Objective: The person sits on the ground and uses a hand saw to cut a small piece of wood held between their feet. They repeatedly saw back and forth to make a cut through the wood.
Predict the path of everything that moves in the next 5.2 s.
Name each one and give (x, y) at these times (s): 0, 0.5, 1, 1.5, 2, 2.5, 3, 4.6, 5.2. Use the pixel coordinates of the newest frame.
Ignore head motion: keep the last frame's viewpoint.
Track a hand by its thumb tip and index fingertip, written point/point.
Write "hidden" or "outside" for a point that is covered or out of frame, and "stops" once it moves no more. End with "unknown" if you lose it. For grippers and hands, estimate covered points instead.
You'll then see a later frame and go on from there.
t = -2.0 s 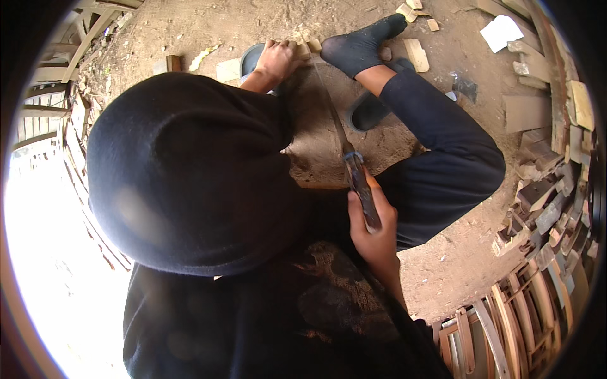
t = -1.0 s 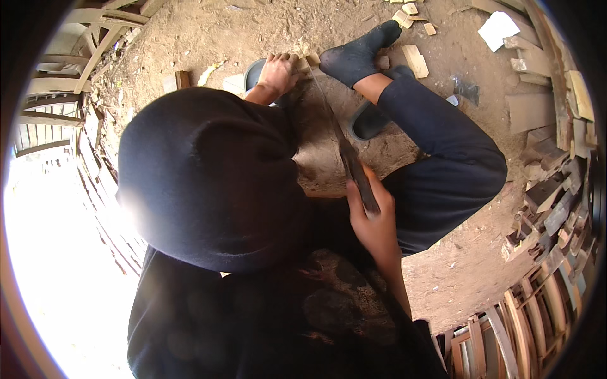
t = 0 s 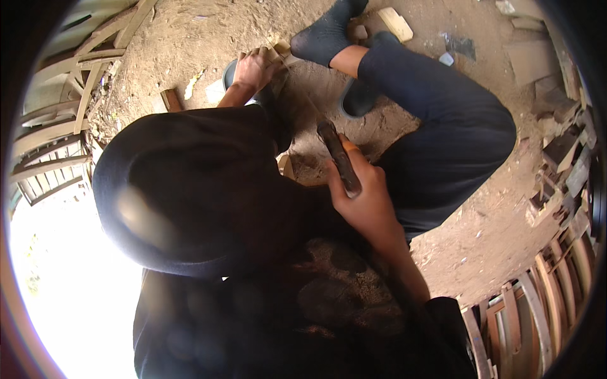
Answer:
hand saw with dark handle: (322, 121) (345, 163) (323, 121) (317, 110) (318, 112) (325, 132) (296, 73) (304, 94) (343, 159)
small pale wood piece: (275, 51) (272, 52) (277, 52) (276, 54) (278, 53) (278, 55) (276, 52) (285, 59) (285, 53)
left hand: (279, 64)/(264, 52) (277, 66)/(262, 55) (275, 66)/(269, 52) (281, 72)/(263, 63) (276, 72)/(263, 59) (273, 70)/(263, 55) (273, 71)/(258, 61) (272, 74)/(272, 55) (286, 64)/(273, 50)
right hand: (334, 183)/(340, 151) (354, 204)/(361, 176) (340, 170)/(344, 145) (332, 157)/(338, 129) (337, 179)/(342, 146) (329, 168)/(339, 135) (313, 121)/(316, 97) (317, 130)/(322, 108) (358, 202)/(360, 173)

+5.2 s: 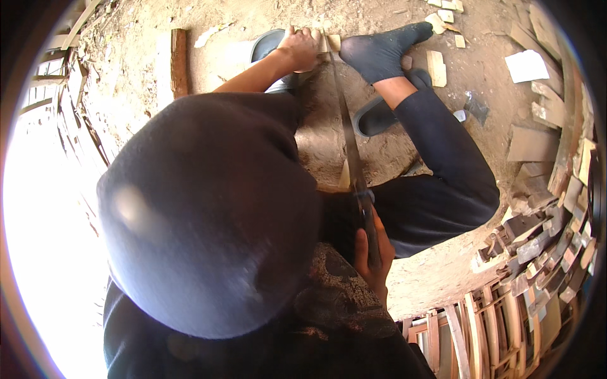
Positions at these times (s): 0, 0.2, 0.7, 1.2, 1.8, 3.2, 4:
hand saw with dark handle: (359, 182) (350, 162) (357, 156) (362, 177) (356, 159) (359, 185) (354, 161)
small pale wood piece: (323, 44) (320, 41) (316, 39) (313, 38) (311, 38) (311, 38) (318, 36)
left hand: (319, 54)/(312, 34) (318, 54)/(308, 32) (310, 49)/(305, 33) (311, 51)/(300, 29) (306, 53)/(300, 32) (307, 52)/(299, 31) (316, 49)/(304, 30)
right hand: (361, 226)/(370, 201) (355, 208)/(363, 183) (358, 209)/(370, 180) (355, 226)/(374, 195) (352, 216)/(364, 192) (352, 222)/(366, 197) (349, 209)/(362, 184)

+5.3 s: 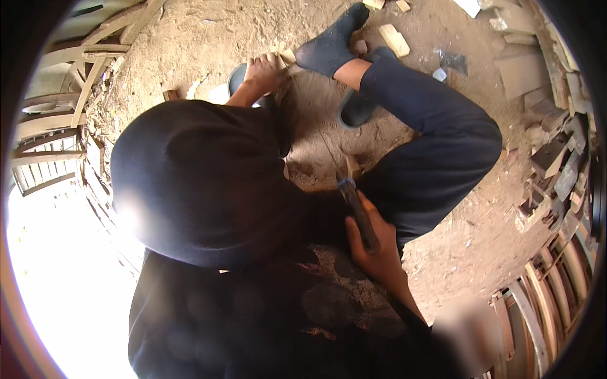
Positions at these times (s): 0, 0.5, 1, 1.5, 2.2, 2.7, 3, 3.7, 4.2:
hand saw with dark handle: (341, 174) (323, 132) (335, 156) (341, 143) (337, 140) (330, 134) (330, 141) (336, 139) (340, 171)
left hand: (288, 74)/(270, 59) (286, 70)/(268, 55) (282, 73)/(264, 57) (285, 67)/(270, 56) (285, 70)/(275, 62) (289, 69)/(279, 59) (290, 69)/(278, 60) (285, 64)/(276, 60) (285, 77)/(280, 67)
right hand: (343, 206)/(351, 181) (333, 179)/(339, 155) (338, 197)/(345, 177) (352, 184)/(358, 165) (357, 184)/(358, 156) (346, 180)/(350, 150) (348, 183)/(351, 154) (352, 187)/(353, 162) (359, 214)/(361, 187)

